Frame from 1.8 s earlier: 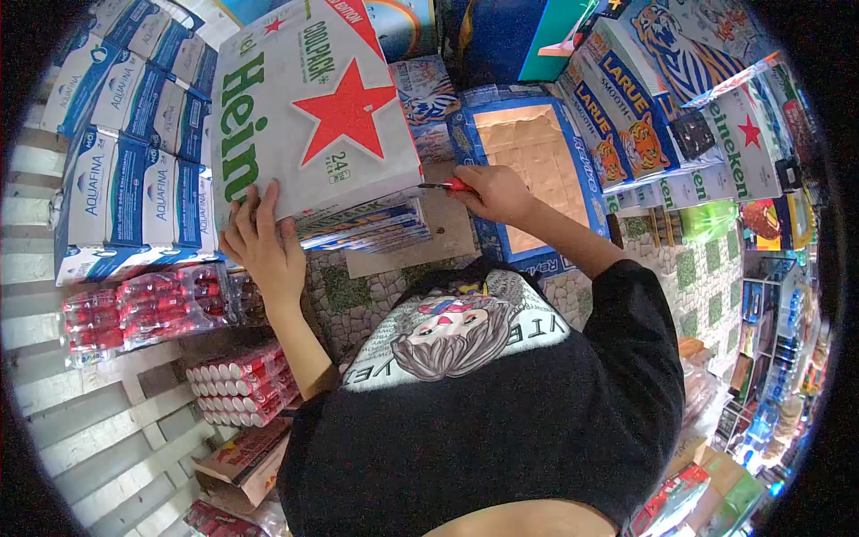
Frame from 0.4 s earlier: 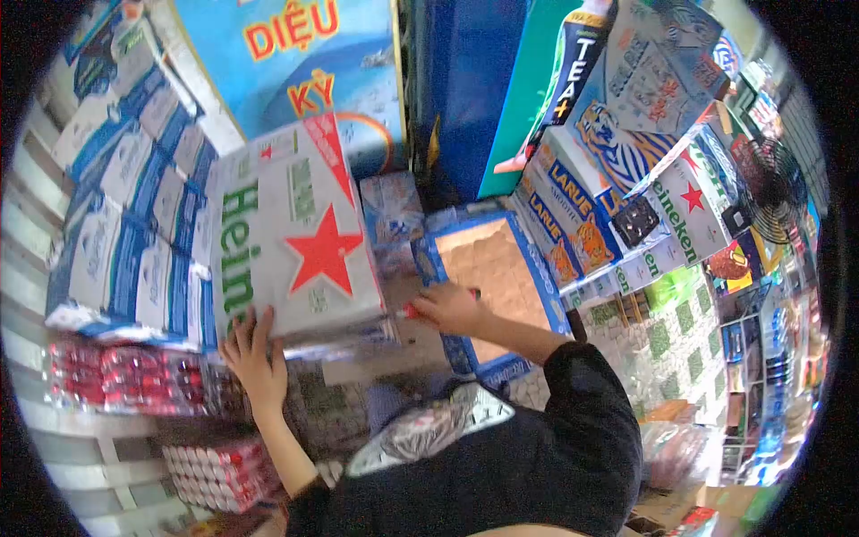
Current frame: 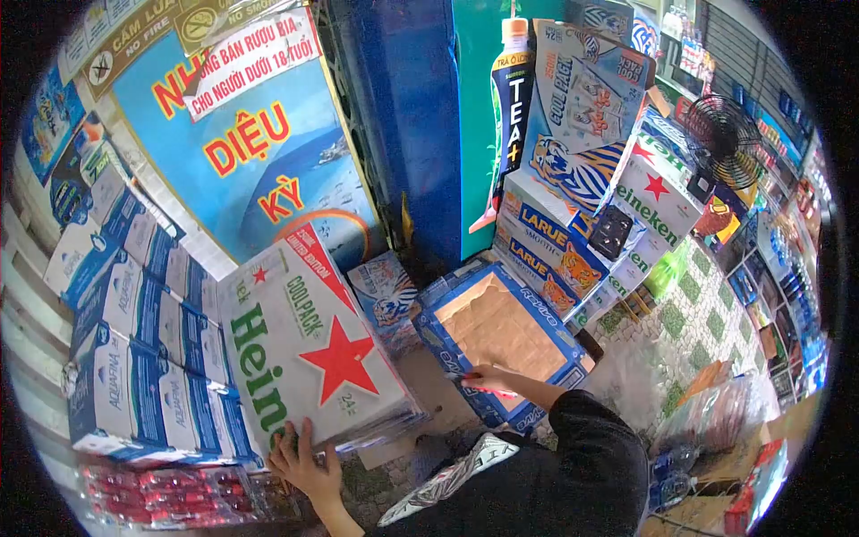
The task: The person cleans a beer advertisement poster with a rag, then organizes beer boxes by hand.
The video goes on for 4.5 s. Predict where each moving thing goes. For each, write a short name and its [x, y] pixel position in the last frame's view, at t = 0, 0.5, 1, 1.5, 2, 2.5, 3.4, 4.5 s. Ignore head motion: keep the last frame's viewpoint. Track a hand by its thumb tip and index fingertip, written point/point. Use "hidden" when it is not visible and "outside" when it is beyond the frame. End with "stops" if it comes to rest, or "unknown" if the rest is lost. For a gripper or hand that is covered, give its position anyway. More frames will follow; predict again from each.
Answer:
red utility knife: [476, 380] [476, 260] [491, 55] [481, 57] [481, 66] [483, 61] [481, 73] [479, 93]
left hand: [325, 444]/[304, 423] [301, 427]/[296, 421] [294, 424]/[290, 420] [302, 431]/[288, 419] [295, 429]/[289, 418] [295, 427]/[289, 417] [295, 430]/[292, 420] [300, 422]/[292, 413]
right hand: [462, 384]/[464, 386] [468, 264]/[480, 264] [480, 54]/[493, 55] [472, 57]/[484, 56] [474, 68]/[485, 66] [475, 61]/[485, 61] [476, 75]/[487, 70] [475, 95]/[485, 96]

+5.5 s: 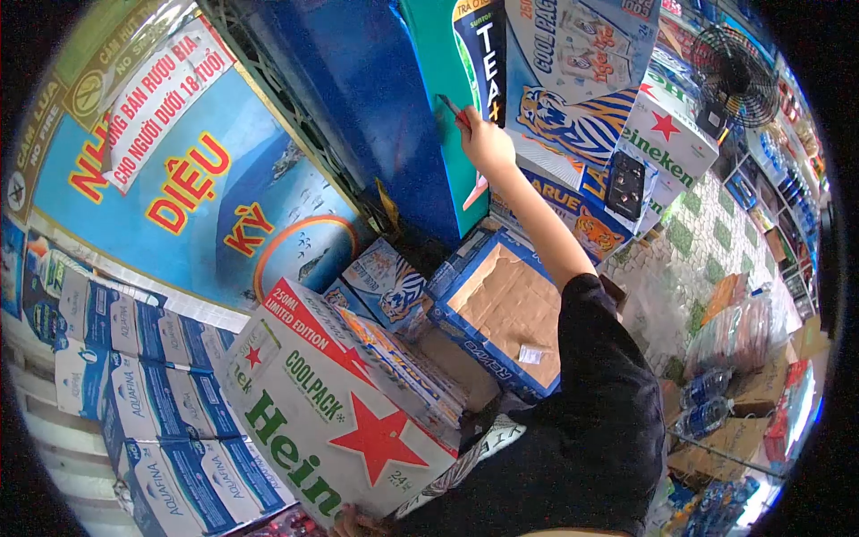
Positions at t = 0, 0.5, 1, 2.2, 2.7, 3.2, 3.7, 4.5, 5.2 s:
red utility knife: [463, 121] [465, 145] [471, 181] [438, 6] [438, 5] [442, 13] [445, 23] [448, 39] [452, 56]
right hand: [461, 122]/[469, 119] [463, 149]/[471, 146] [471, 185]/[474, 180] [442, 17]/[445, 10] [444, 20]/[441, 8] [445, 24]/[446, 16] [447, 34]/[450, 30] [449, 48]/[453, 44] [452, 64]/[457, 61]

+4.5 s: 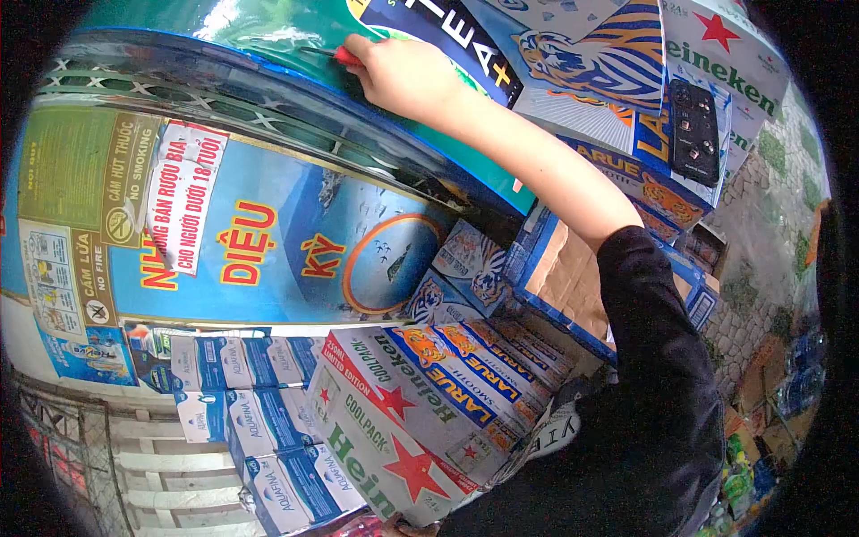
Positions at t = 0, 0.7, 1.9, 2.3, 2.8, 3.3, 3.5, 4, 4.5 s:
red utility knife: [346, 56] [367, 70] [436, 121] [466, 141] [495, 146] [305, 31] [295, 49] [284, 60] [334, 53]
right hand: [351, 68]/[358, 56] [370, 82]/[379, 70] [440, 128]/[449, 119] [475, 148]/[476, 137] [485, 165]/[497, 149] [287, 62]/[307, 34] [291, 69]/[301, 43] [288, 70]/[303, 56] [292, 59]/[311, 56]

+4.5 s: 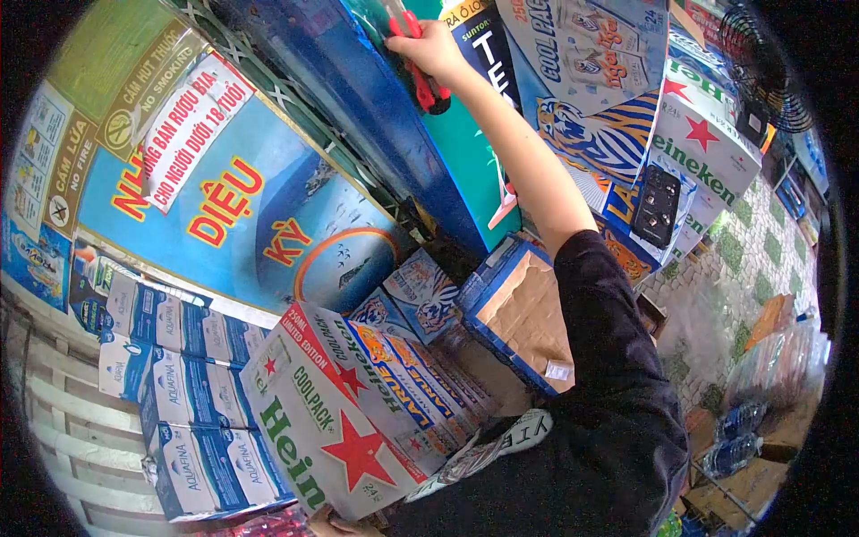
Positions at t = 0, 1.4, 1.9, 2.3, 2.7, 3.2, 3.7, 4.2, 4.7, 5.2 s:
red utility knife: [417, 56] [417, 62] [420, 63] [422, 63] [424, 60] [448, 58] [542, 355] [543, 355] [534, 357] [542, 341]
right hand: [386, 45]/[398, 49] [381, 46]/[400, 51] [381, 47]/[404, 50] [386, 42]/[404, 45] [383, 40]/[404, 40] [385, 20]/[401, 16] [541, 339]/[534, 340] [544, 337]/[535, 347] [529, 355]/[528, 360] [546, 331]/[542, 346]

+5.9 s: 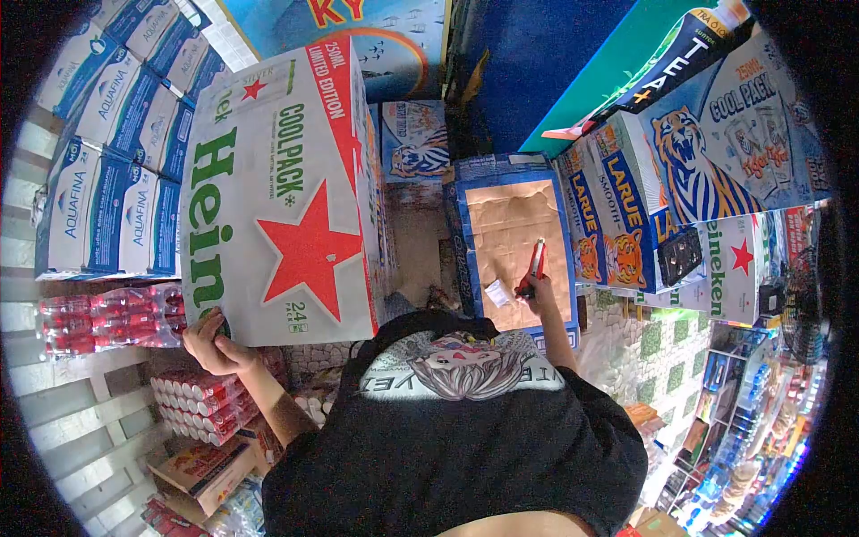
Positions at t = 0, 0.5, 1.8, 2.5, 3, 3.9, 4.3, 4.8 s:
light grey rag: [40, 204] [40, 204] [35, 200] [40, 188] [143, 215] [180, 204] [215, 114] outside
right hand: [522, 277]/[526, 275] [536, 280]/[546, 275] [493, 254]/[480, 233] [459, 261]/[448, 246] [243, 214]/[251, 168] [149, 201]/[132, 177] [156, 190]/[166, 141] [210, 99]/[212, 68]

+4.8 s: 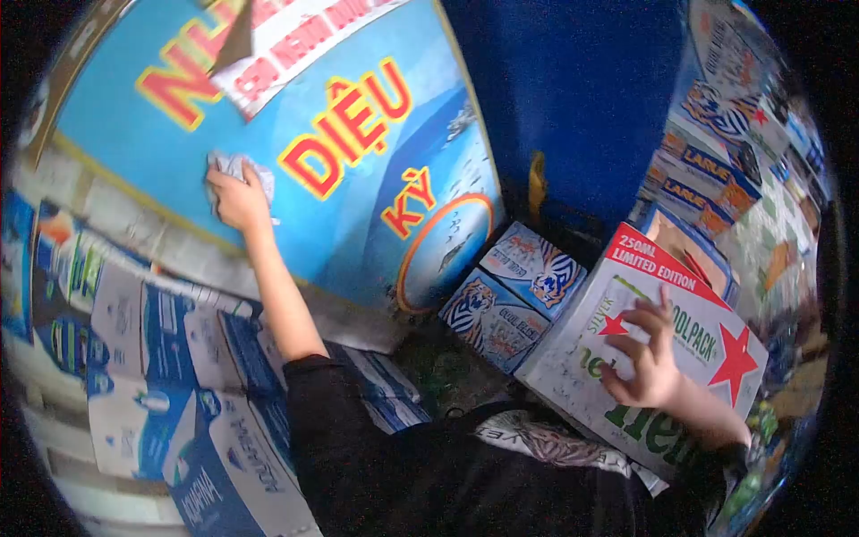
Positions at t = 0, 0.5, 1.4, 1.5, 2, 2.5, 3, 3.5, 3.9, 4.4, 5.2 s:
light grey rag: [244, 180] [273, 145] [506, 232] [491, 168] [311, 127] [337, 106] [361, 69] [409, 85] [398, 75] [232, 212] [274, 128]
left hand: [243, 163]/[213, 169] [280, 124]/[258, 129] [508, 216]/[516, 212] [480, 161]/[478, 151] [299, 120]/[289, 107] [323, 90]/[320, 75] [381, 64]/[385, 58] [433, 89]/[443, 81] [410, 84]/[413, 80] [231, 204]/[219, 200] [291, 125]/[287, 120]
right hand: [606, 368]/[611, 338] [599, 354]/[601, 319] [602, 346]/[602, 315] stops

